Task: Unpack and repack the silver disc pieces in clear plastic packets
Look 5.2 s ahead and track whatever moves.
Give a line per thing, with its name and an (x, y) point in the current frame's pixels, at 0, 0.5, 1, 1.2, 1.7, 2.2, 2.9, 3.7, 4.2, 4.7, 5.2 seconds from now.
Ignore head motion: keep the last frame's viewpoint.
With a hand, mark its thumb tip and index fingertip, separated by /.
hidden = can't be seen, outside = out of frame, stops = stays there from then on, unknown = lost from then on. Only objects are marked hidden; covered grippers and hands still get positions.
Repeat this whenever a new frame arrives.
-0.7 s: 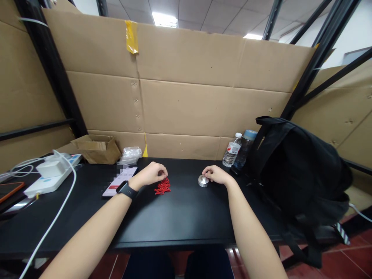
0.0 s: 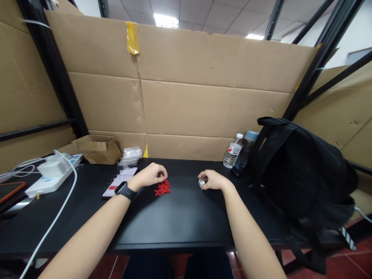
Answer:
stack of silver discs: (202, 183) (201, 181) (204, 176) (204, 177) (202, 173) (204, 169) (210, 167) hidden hidden (189, 170) (187, 170)
right hand: (203, 189)/(198, 179) (202, 189)/(197, 178) (204, 183)/(200, 172) (203, 182)/(202, 172) (200, 179)/(202, 172) (202, 168)/(203, 165) (209, 162)/(211, 162) (205, 166)/(213, 168) (195, 172)/(196, 170) (192, 174)/(188, 171) (190, 174)/(185, 168)

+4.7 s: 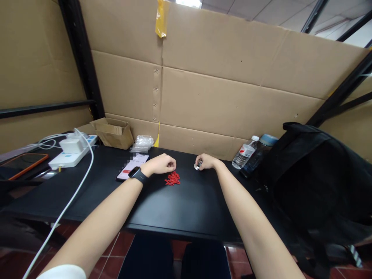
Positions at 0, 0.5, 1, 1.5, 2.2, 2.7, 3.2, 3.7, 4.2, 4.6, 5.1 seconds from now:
stack of silver discs: (198, 165) (196, 164) (196, 165) (197, 166) (208, 169) (215, 172) (216, 172) (217, 171) (220, 172) stops
silver disc: hidden hidden hidden hidden hidden hidden hidden hidden hidden (212, 165) (201, 167)
left hand: (172, 169)/(173, 171) (172, 169)/(173, 171) (172, 168)/(174, 171) (172, 169)/(173, 171) (176, 169)/(176, 171) (175, 166)/(178, 163) (174, 167)/(178, 164) (174, 174)/(174, 171) (175, 177)/(174, 176) (177, 172)/(177, 171) (179, 168)/(180, 168)
right hand: (201, 170)/(196, 166) (199, 169)/(194, 163) (198, 171)/(194, 164) (198, 172)/(194, 164) (209, 174)/(203, 168) (215, 182)/(216, 167) (214, 178)/(215, 167) (214, 175)/(214, 170) (215, 173)/(215, 171) (212, 169)/(211, 164) (202, 174)/(199, 166)

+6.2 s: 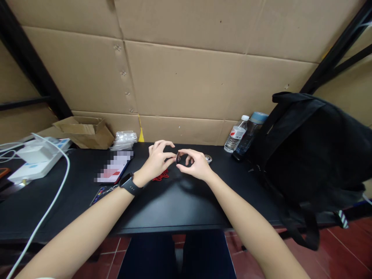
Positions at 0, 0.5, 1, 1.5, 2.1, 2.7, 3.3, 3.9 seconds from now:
silver disc: (178, 158) (178, 158) (178, 157) (178, 158) (179, 161) (181, 166) (180, 166) (157, 153)
small red loop: (176, 158) (176, 158) (177, 157) (179, 159) (180, 161) (181, 163) (180, 162) (156, 150)
left hand: (176, 158)/(176, 160) (176, 157)/(177, 158) (176, 158)/(178, 160) (176, 158)/(177, 158) (182, 164)/(180, 158) (180, 165)/(180, 164) (180, 162)/(179, 164) (155, 150)/(154, 151)
right hand: (179, 166)/(178, 152) (180, 166)/(177, 152) (178, 166)/(178, 151) (180, 160)/(179, 158) (182, 163)/(182, 164) (183, 161)/(183, 162) (184, 160)/(182, 161) (192, 157)/(191, 159)

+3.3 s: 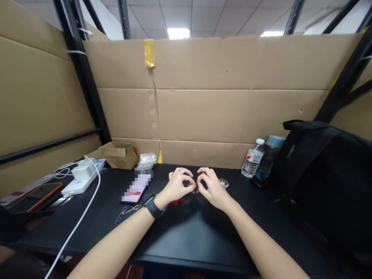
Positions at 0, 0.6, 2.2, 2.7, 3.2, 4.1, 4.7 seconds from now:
silver disc: (196, 190) (173, 174) (174, 169) stops
silver disc: hidden hidden hidden hidden hidden (222, 181) (212, 176)
small red loop: (196, 186) (173, 171) (174, 167) stops
left hand: (196, 186)/(195, 187) (172, 172)/(171, 173) unknown
right hand: (200, 183)/(198, 185) (208, 181)/(207, 183) (218, 180)/(217, 175) (220, 181)/(218, 175) (220, 184)/(218, 178) (222, 188)/(220, 179) (211, 184)/(209, 173)

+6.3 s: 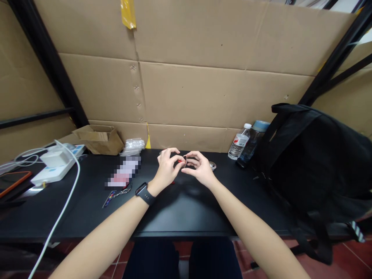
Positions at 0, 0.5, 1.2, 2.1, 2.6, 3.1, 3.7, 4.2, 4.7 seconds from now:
silver disc: (185, 162) (187, 164) (187, 173) (181, 162) hidden hidden hidden (156, 157) (156, 157)
small red loop: (183, 162) (186, 164) (188, 169) (180, 159) hidden hidden hidden hidden hidden
left hand: (183, 162)/(184, 162) (184, 163)/(184, 164) (187, 173)/(187, 168) (182, 170)/(185, 164) (162, 159)/(159, 150) (163, 161)/(163, 158) (168, 170)/(169, 171) (170, 172)/(172, 171) (166, 164)/(167, 166)
right hand: (183, 172)/(187, 157) (186, 165)/(185, 168) (191, 167)/(191, 169) (192, 164)/(191, 161) (203, 160)/(202, 156) (209, 165)/(208, 160) (211, 169)/(208, 164) (212, 168)/(208, 164) unknown

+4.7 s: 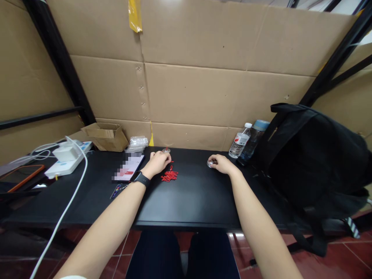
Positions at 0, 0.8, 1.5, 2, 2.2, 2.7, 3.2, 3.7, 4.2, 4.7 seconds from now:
silver disc: hidden (193, 156) (186, 157) (186, 158) (184, 158) (187, 160) (184, 166) (193, 170) stops
small red loop: (172, 162) (184, 159) (183, 158) (184, 159) (183, 159) (186, 161) (187, 164) (194, 168) stops
left hand: (169, 161)/(169, 163) (182, 158)/(182, 159) (183, 157)/(184, 156) (183, 157)/(184, 157) (182, 158)/(183, 158) (185, 159)/(184, 159) (188, 169)/(188, 164) (172, 164)/(168, 166) (170, 165)/(169, 167) (174, 163)/(173, 164)

